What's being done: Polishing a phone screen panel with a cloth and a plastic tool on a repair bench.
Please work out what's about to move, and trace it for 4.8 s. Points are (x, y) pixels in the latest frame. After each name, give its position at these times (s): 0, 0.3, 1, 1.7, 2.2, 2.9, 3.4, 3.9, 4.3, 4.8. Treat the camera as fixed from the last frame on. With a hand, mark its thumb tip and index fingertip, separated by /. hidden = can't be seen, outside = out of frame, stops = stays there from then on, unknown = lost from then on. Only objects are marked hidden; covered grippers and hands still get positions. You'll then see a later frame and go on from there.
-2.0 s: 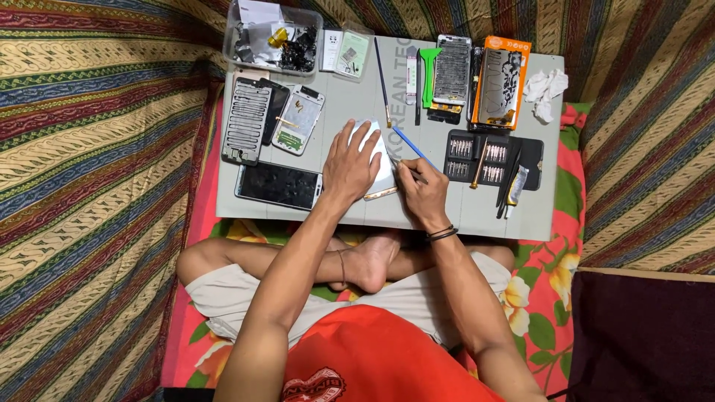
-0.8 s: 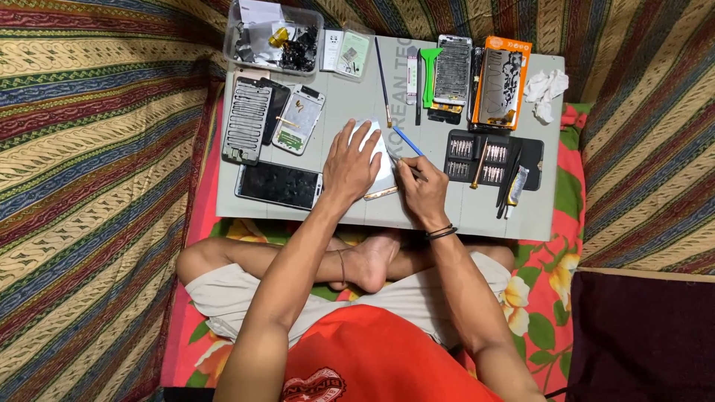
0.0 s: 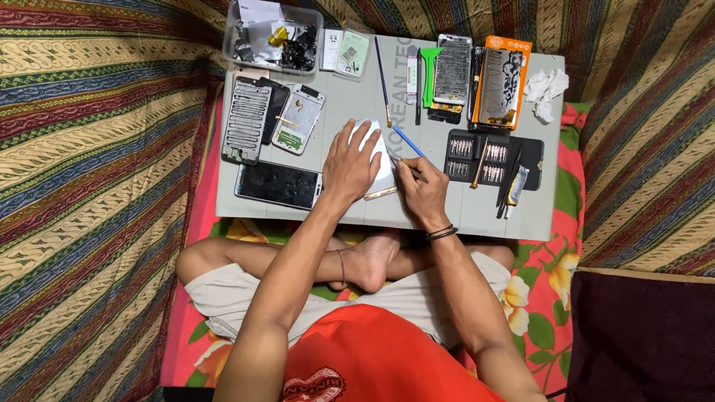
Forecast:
thin dark scraping tool with metal tip: (410, 169) (410, 169) (410, 169) (409, 168) (410, 169) (407, 171) (421, 167) (422, 163) stops
left hand: (379, 152)/(378, 132) (379, 152)/(378, 132) (379, 152)/(378, 131) (379, 152)/(378, 132) (379, 152)/(378, 132) (382, 154)/(382, 153) (342, 95)/(342, 101) (290, 46)/(287, 37) (375, 152)/(376, 138) (393, 175)/(390, 150)
right hand: (400, 163)/(402, 164) (402, 162)/(402, 164) (400, 162)/(402, 164) (400, 160)/(400, 162) (400, 161)/(401, 163) (398, 165)/(400, 166) (410, 159)/(409, 161) (413, 157)/(414, 160) (416, 153)/(419, 149) (418, 154)/(421, 150)

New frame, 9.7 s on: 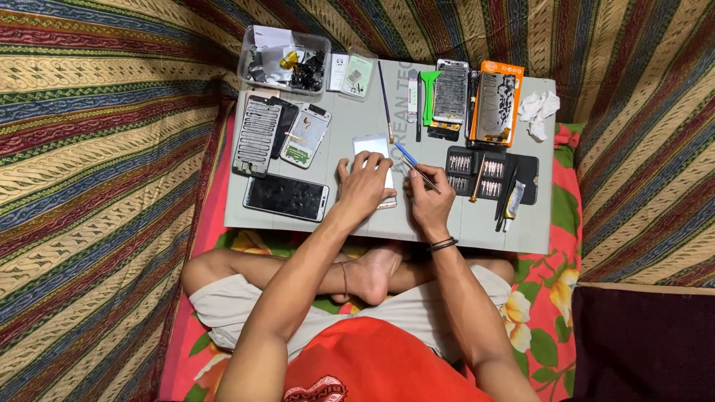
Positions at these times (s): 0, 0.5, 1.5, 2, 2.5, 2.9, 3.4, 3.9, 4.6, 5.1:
thin dark scraping tool with metal tip: (422, 175) (422, 176) (422, 176) (422, 176) (421, 177) (420, 178) (421, 175) (418, 177) (416, 190) (416, 191)
left hand: (392, 194)/(391, 167) (393, 194)/(390, 169) (395, 193)/(391, 170) (395, 193)/(393, 176) (394, 193)/(392, 178) (394, 193)/(390, 182) (387, 179)/(385, 166) (378, 172)/(377, 154) stops
right hand: (414, 173)/(417, 169) (413, 173)/(416, 170) (412, 172)/(416, 168) (411, 173)/(415, 168) (411, 172)/(415, 169) (411, 173)/(414, 169) (411, 172)/(416, 166) (407, 173)/(410, 170) (405, 182)/(408, 189) (406, 182)/(409, 189)

